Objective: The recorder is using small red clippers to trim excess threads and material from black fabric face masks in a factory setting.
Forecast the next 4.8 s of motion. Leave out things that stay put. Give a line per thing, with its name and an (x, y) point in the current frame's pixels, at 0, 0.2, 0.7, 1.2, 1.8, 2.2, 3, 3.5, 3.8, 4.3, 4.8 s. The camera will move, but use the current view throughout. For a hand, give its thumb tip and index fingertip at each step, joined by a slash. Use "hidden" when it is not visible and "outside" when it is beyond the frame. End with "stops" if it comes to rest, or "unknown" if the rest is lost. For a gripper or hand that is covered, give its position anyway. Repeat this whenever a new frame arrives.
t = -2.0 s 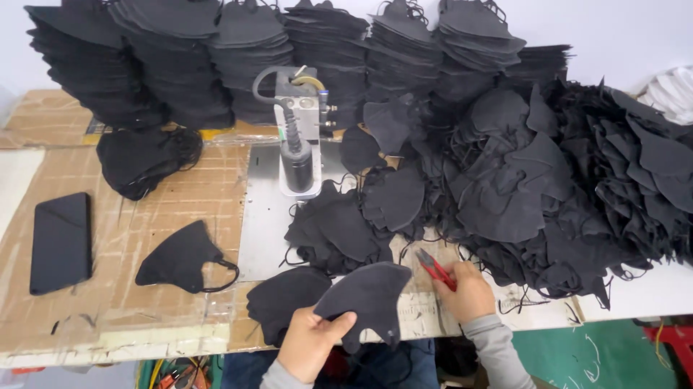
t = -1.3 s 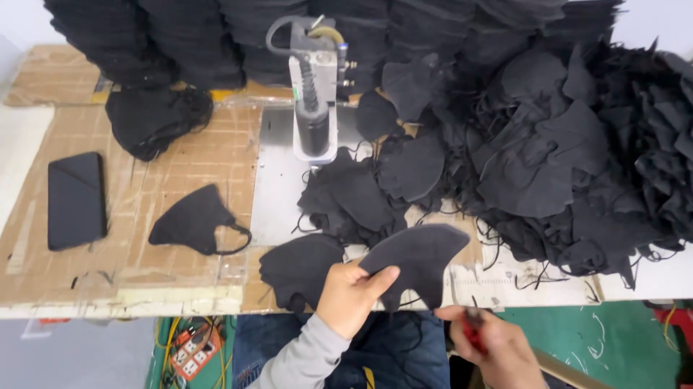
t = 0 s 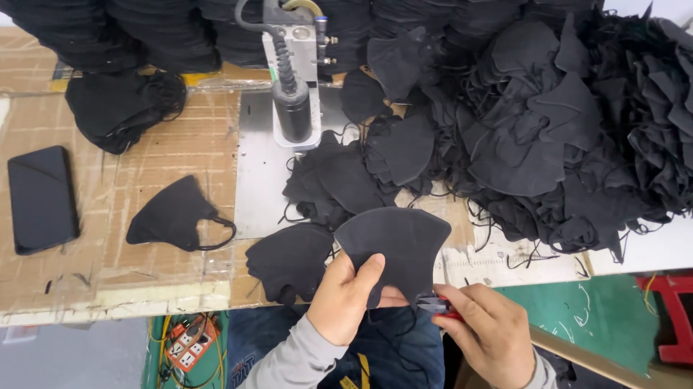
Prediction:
small red clippers: (442, 307) (441, 310) (427, 326) (405, 193) (430, 159) (494, 165) (522, 179) (563, 237) (527, 264) (472, 253) (429, 309)
black fabric face mask: (394, 249) (393, 254) (392, 267) (294, 261) (289, 252) stops
black fabric face mask: (402, 148) (402, 148) (402, 148) (402, 148) (397, 146) (439, 162) (466, 195) (423, 211) (414, 212) (425, 261) (402, 249)
left hand: (377, 256)/(391, 243) (374, 260)/(388, 251) (372, 276)/(383, 262) (280, 266)/(242, 240) (318, 263)/(306, 239) (325, 223)/(323, 207) (390, 258)/(386, 231) (399, 232)/(399, 239) (402, 241)/(404, 241) (403, 272)/(403, 262) (397, 255)/(405, 244)
right hand: (437, 320)/(440, 285) (434, 324)/(439, 287) (433, 335)/(435, 300) (404, 202)/(410, 173) (408, 167)/(438, 149) (476, 168)/(478, 162) (494, 188)/(488, 184) (556, 232)/(530, 216) (496, 268)/(490, 242) (458, 268)/(456, 269) (428, 323)/(427, 290)

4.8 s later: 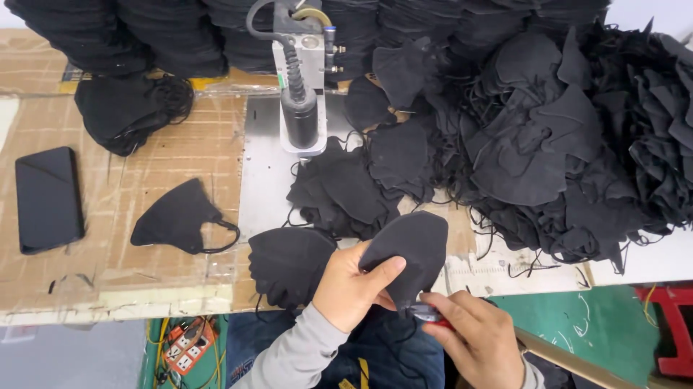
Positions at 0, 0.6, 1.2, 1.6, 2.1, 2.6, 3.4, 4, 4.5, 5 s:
small red clippers: (430, 314) (425, 316) (461, 278) (465, 269) (454, 310) (428, 306) (419, 309) (422, 300) (391, 307) (347, 342)
black fabric face mask: (408, 254) (413, 257) (418, 295) (410, 298) (393, 246) (385, 244) (386, 243) (409, 238) (382, 238) (361, 238)
left hand: (399, 260)/(407, 249) (399, 261)/(407, 252) (406, 299)/(407, 294) (406, 304)/(413, 282) (385, 257)/(390, 246) (383, 257)/(392, 251) (378, 255)/(384, 249) (396, 283)/(391, 256) unknown
right hand: (429, 328)/(428, 295) (419, 329)/(424, 294) (458, 274)/(443, 266) (442, 279)/(439, 270) (443, 319)/(441, 286) (422, 319)/(426, 282) (413, 322)/(418, 284) (418, 309)/(427, 275) (378, 313)/(383, 292) (355, 343)/(347, 322)

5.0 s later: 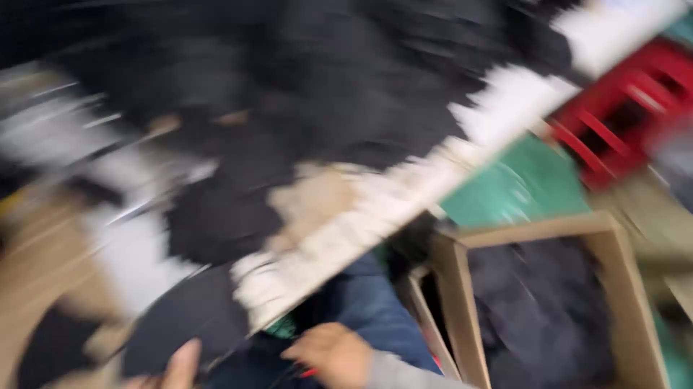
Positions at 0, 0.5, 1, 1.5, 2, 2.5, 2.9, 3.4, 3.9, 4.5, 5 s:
small red clippers: (303, 372) (327, 151) (350, 134) (414, 195) (319, 281) (331, 321) (350, 277) (360, 287) (355, 295) (268, 161) (342, 188)
black fabric face mask: (165, 332) (173, 326) (88, 387) (88, 387) (88, 387) (88, 387) (88, 387) (88, 387) (88, 387) hidden hidden
black fabric face mask: (223, 180) (223, 180) (266, 136) (217, 237) (176, 291) (171, 312) (159, 323) (146, 337) (152, 332) (108, 358) outside
black fabric face mask: hidden hidden hidden (244, 164) (244, 164) (244, 164) (244, 164) (244, 164) (244, 164) (257, 150) (258, 204)
right hand: (314, 367)/(293, 354) (310, 161)/(326, 143) (330, 140)/(338, 134) (420, 187)/(386, 179) (323, 295)/(304, 268) (342, 319)/(322, 294) (353, 290)/(333, 259) (368, 289)/(352, 266) (350, 303)/(338, 302) (281, 157)/(279, 152) (328, 203)/(331, 204)

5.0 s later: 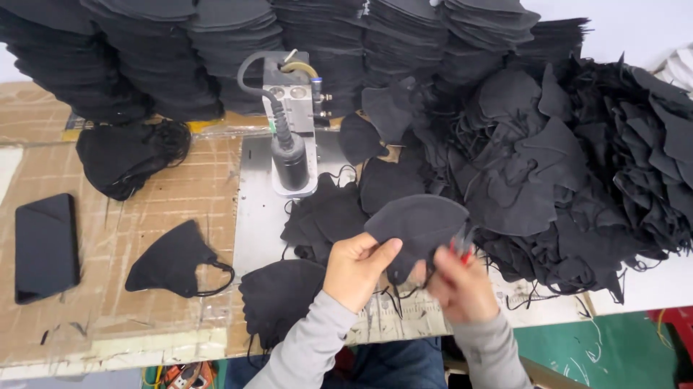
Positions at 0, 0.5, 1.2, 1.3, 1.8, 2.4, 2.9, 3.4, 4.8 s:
small red clippers: (462, 250) (462, 310) (482, 338) (443, 342) (397, 221) (509, 239) (512, 266) (490, 293) outside
black fabric face mask: (418, 230) (396, 234) (347, 241) (354, 262) (180, 260) (177, 249) stops
black fabric face mask: (390, 182) (390, 182) (390, 182) (390, 182) (396, 189) (457, 216) (469, 232) (422, 266) (513, 374)
left hand: (397, 247)/(400, 238) (374, 246)/(377, 256) (336, 254)/(324, 280) (328, 267)/(318, 291) (174, 269)/(129, 267) (339, 254)/(343, 244) (416, 287)/(415, 256) (411, 283)/(419, 286) (429, 306)/(426, 304)
right hand: (442, 255)/(444, 258) (451, 307)/(433, 294) (443, 342)/(444, 334) (422, 342)/(420, 332) (398, 220)/(400, 212) (497, 232)/(497, 237) (497, 254)/(498, 255) (464, 287)/(447, 283) outside/(520, 373)

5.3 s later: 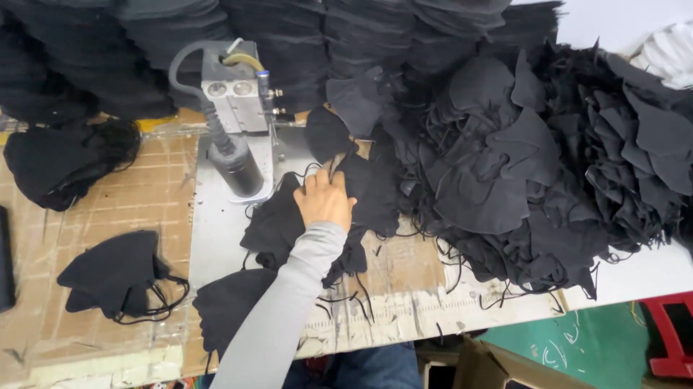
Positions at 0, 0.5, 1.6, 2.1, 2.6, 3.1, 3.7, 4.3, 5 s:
small red clippers: hidden hidden (354, 224) (338, 218) (441, 218) (485, 243) (382, 223) (442, 280) (407, 341)
black fabric face mask: (368, 189) (361, 192) (351, 195) (356, 190) (368, 234) (305, 251) (234, 321) (206, 320) (206, 320)
black fabric face mask: hidden hidden hidden hidden hidden (348, 194) (356, 195) (361, 264) (282, 323)
left hand: (355, 202)/(338, 181) (344, 215)/(359, 192) (271, 271)/(276, 261) (285, 280)/(289, 271) (316, 262)/(313, 234) (302, 274)/(293, 291) (243, 311)/(204, 290) (342, 252)/(345, 232) (269, 303)/(285, 280)

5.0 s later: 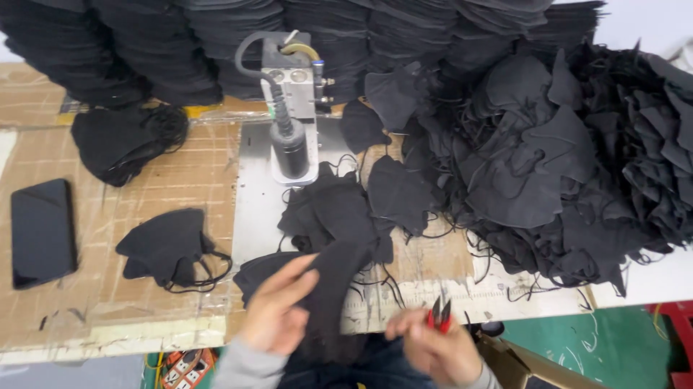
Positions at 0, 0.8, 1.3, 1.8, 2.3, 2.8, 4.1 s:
small red clippers: (439, 319) (412, 278) (568, 310) (534, 320) outside hidden (524, 238)
black fabric face mask: (325, 292) (277, 280) stops
black fabric face mask: (398, 192) (398, 216) (474, 267) (486, 279) (547, 373) hidden hidden
black fabric face mask: hidden hidden (396, 194) (396, 194) (396, 194) (400, 196) (459, 242)
left hand: (310, 274)/(324, 254) (379, 236)/(383, 227) (378, 258)/(383, 254) (387, 261)/(391, 255) (386, 198)/(379, 182) (385, 193)/(386, 180) (427, 222)/(427, 220)
right hand: (426, 306)/(415, 310) (402, 267)/(396, 262) (543, 290)/(545, 288) (509, 308)/(515, 310) outside/(566, 384) unknown

